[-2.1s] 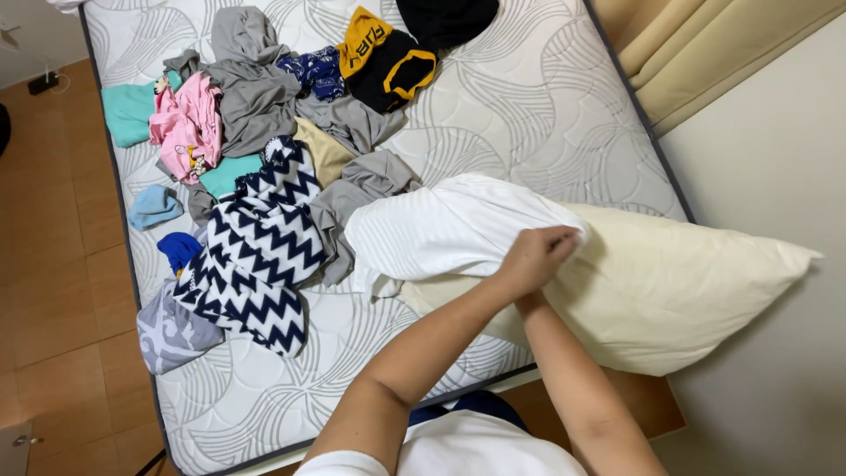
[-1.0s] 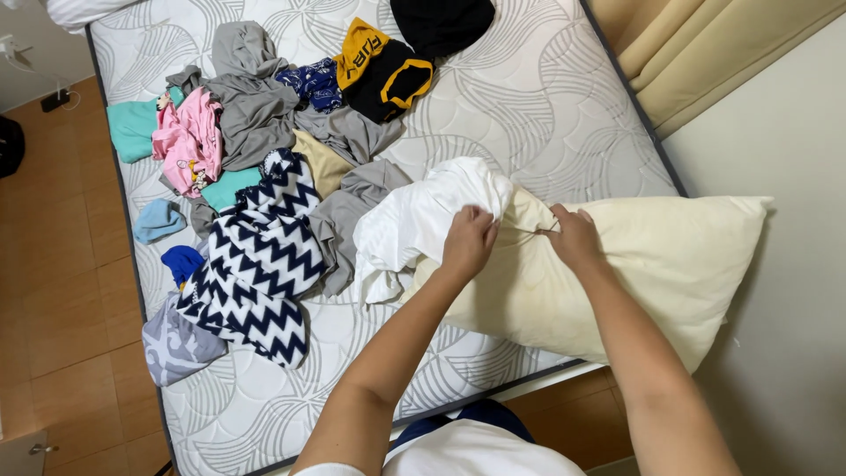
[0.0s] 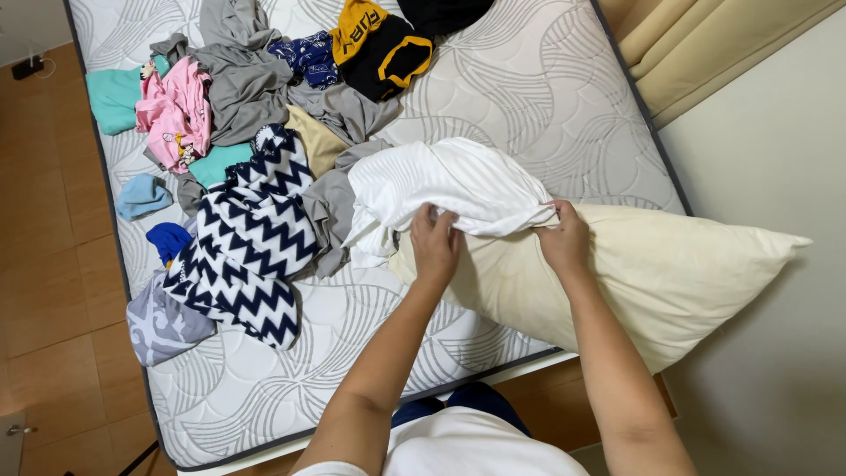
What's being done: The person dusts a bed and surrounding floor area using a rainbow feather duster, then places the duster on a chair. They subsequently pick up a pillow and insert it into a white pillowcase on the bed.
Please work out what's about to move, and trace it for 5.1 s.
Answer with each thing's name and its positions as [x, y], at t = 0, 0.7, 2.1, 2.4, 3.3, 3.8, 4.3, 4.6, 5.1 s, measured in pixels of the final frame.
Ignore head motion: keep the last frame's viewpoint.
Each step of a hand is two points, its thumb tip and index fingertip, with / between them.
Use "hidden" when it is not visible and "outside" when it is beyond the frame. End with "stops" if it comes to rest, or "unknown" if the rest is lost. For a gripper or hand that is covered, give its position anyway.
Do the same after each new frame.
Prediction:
cream pillow: [621, 275] [591, 261] [573, 216] [580, 201] [603, 212] [584, 221] [580, 238] [580, 244] [542, 294]
white striped pillowcase: [443, 189] [439, 184] [427, 146] [425, 137] [415, 161] [405, 191] [417, 196] [417, 193] [432, 190]
left hand: [456, 231]/[452, 215] [420, 233]/[414, 216] [443, 168]/[430, 161] [450, 147]/[444, 145] [427, 209]/[414, 219] [478, 236]/[471, 213] [456, 250]/[455, 241] [449, 238]/[451, 227] [461, 253]/[450, 237]
right hand: [532, 224]/[549, 206] [532, 200]/[544, 182] [511, 233]/[503, 241] [518, 220]/[501, 228] [523, 198]/[505, 193] [485, 229]/[475, 226] [486, 280]/[492, 221] [488, 247]/[491, 223] [477, 212]/[486, 195]

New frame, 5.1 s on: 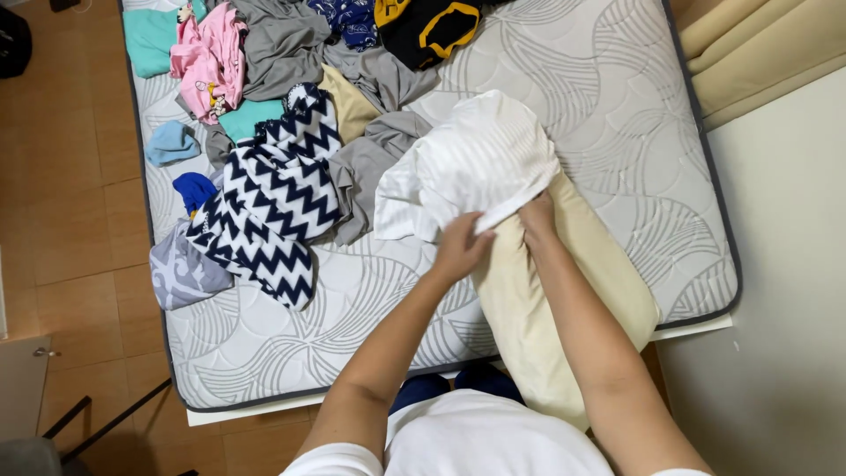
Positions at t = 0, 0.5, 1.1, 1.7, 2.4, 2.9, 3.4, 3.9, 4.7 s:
cream pillow: [568, 284] [546, 286] [580, 278] [615, 266] [578, 257] [561, 277] [536, 284] [539, 287] [580, 246]
white striped pillowcase: [469, 165] [471, 165] [474, 159] [516, 125] [451, 171] [447, 178] [431, 189] [435, 187] [393, 188]
left hand: [492, 234]/[482, 216] [427, 220]/[431, 208] [487, 211]/[488, 201] [491, 163]/[495, 152] [494, 246]/[495, 242] [488, 244]/[489, 234] [494, 224]/[479, 215] [501, 220]/[484, 221] [459, 208]/[440, 202]
right hand: [511, 192]/[522, 176] [462, 278]/[480, 246] [522, 234]/[541, 212] [577, 201]/[591, 181] [479, 257]/[483, 249] [519, 246]/[514, 238] [557, 203]/[563, 199] [528, 231]/[542, 228] [491, 246]/[512, 222]

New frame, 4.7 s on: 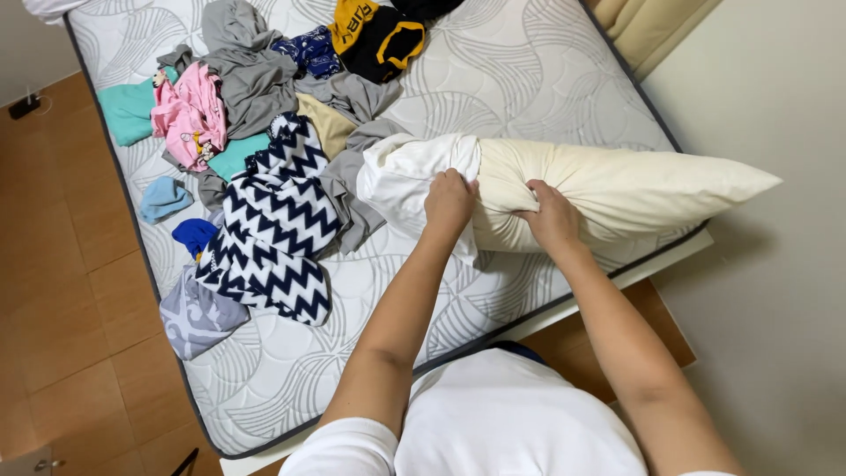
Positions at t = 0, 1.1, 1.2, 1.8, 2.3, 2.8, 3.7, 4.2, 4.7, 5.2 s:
cream pillow: [595, 193] [635, 220] [630, 222] [631, 221] [630, 221] [625, 209] [642, 218] [609, 241] [587, 238] [589, 231]
white striped pillowcase: [414, 178] [436, 205] [438, 216] [432, 209] [454, 211] [454, 195] [460, 194] [424, 241] [420, 233] [428, 227]
left hand: [477, 186]/[458, 185] [475, 196]/[476, 200] [480, 207]/[481, 212] [493, 201]/[477, 209] [546, 195]/[543, 196] [528, 214]/[519, 212] [525, 220]/[520, 211] [547, 199]/[537, 190] [502, 241]/[495, 243] [496, 253]/[493, 252]
right hand: [513, 212]/[528, 187] [544, 240]/[553, 210] [543, 240]/[552, 212] [543, 239]/[549, 215] [549, 217]/[547, 213] [539, 204]/[536, 197] [565, 236]/[567, 223] [546, 227]/[556, 208] [529, 221]/[532, 198] [537, 239]/[539, 219]

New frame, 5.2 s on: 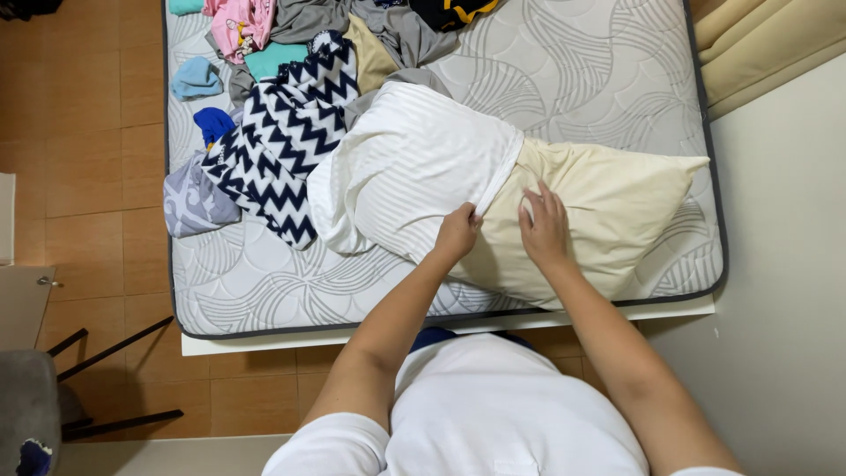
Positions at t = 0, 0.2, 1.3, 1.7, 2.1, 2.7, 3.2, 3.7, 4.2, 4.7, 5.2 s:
cream pillow: [575, 214] [579, 207] [571, 189] [572, 180] [582, 186] [573, 189] [544, 187] [546, 207] [586, 206] [599, 224] [609, 207]
white striped pillowcase: [416, 169] [418, 165] [421, 150] [422, 139] [427, 145] [426, 146] [393, 131] [387, 102] [425, 90] [458, 87] [454, 89]
left hand: [477, 213]/[475, 212] [496, 211]/[492, 212] [473, 224]/[470, 222] [470, 217]/[460, 203] [500, 224]/[497, 223] [450, 254]/[449, 238] [429, 227]/[424, 208] [450, 147]/[435, 126] [493, 127]/[490, 114] [555, 150]/[558, 139] [526, 156]/[520, 131]
right hand: [521, 209]/[529, 189] [517, 219]/[531, 196] [487, 258]/[501, 224] [491, 253]/[507, 220] [486, 252]/[506, 217] [484, 257]/[503, 219] [510, 197]/[506, 178] [533, 159]/[542, 147] [514, 208]/[575, 149] [539, 182]/[548, 160] [546, 178]/[562, 144]

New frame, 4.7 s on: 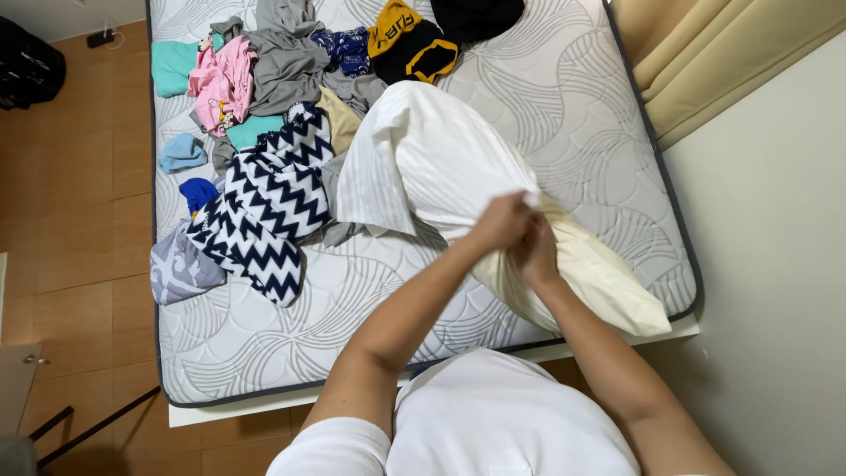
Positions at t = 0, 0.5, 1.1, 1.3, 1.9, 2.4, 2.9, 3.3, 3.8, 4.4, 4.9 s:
cream pillow: [575, 267] [578, 252] [579, 248] [595, 248] [582, 210] [570, 203] [561, 200] [574, 201] [568, 182] [573, 241] [553, 245]
white striped pillowcase: [434, 159] [431, 161] [449, 157] [456, 163] [428, 153] [434, 153] [432, 144] [442, 147] [422, 134] [402, 162] [401, 176]
left hand: [524, 206]/[526, 196] [500, 213]/[492, 192] [465, 220]/[465, 215] [497, 233]/[497, 233] [521, 192]/[519, 195] [493, 189]/[490, 181] [479, 206]/[468, 193] [494, 217]/[493, 225] [466, 214]/[453, 201] [501, 172]/[501, 179] [481, 189]/[476, 197]
right hand: [516, 233]/[521, 214] [520, 231]/[529, 201] [510, 245]/[543, 207] [542, 223]/[547, 214] [562, 161]/[561, 159] [513, 228]/[513, 210] [504, 255]/[497, 282] [513, 231]/[504, 244] [521, 172]/[512, 182] [544, 168]/[535, 175] [516, 206]/[516, 208]

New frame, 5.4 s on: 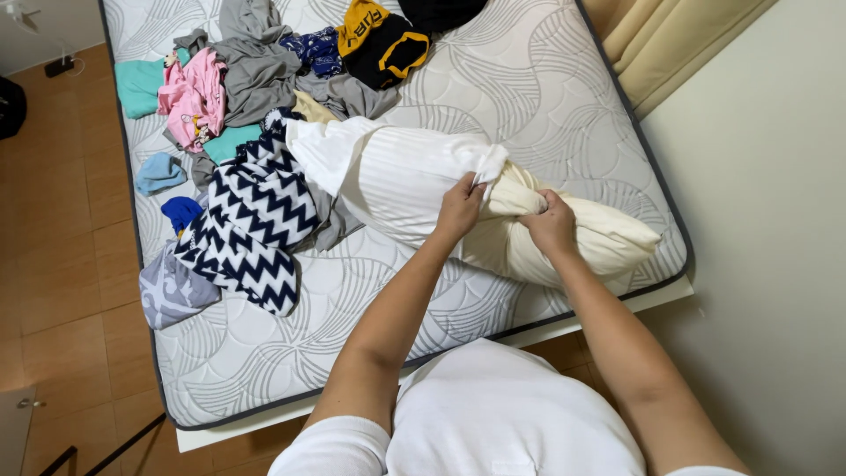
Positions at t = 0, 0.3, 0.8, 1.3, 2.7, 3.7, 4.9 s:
cream pillow: [555, 231] [560, 245] [560, 225] [569, 208] [577, 151] [558, 164] [522, 213]
white striped pillowcase: [399, 175] [407, 171] [390, 190] [405, 185] [439, 122] [416, 124] [391, 147]
left hand: [482, 185]/[481, 184] [530, 171]/[529, 176] [498, 182]/[487, 172] [493, 226]/[481, 224] [507, 201]/[493, 190] [509, 127]/[509, 129] [459, 181]/[453, 178]
right hand: [519, 220]/[530, 199] [493, 228]/[507, 225] [492, 207]/[502, 184] [502, 226]/[511, 190] [516, 224]/[534, 183] [521, 167]/[516, 154] [495, 253]/[529, 201]

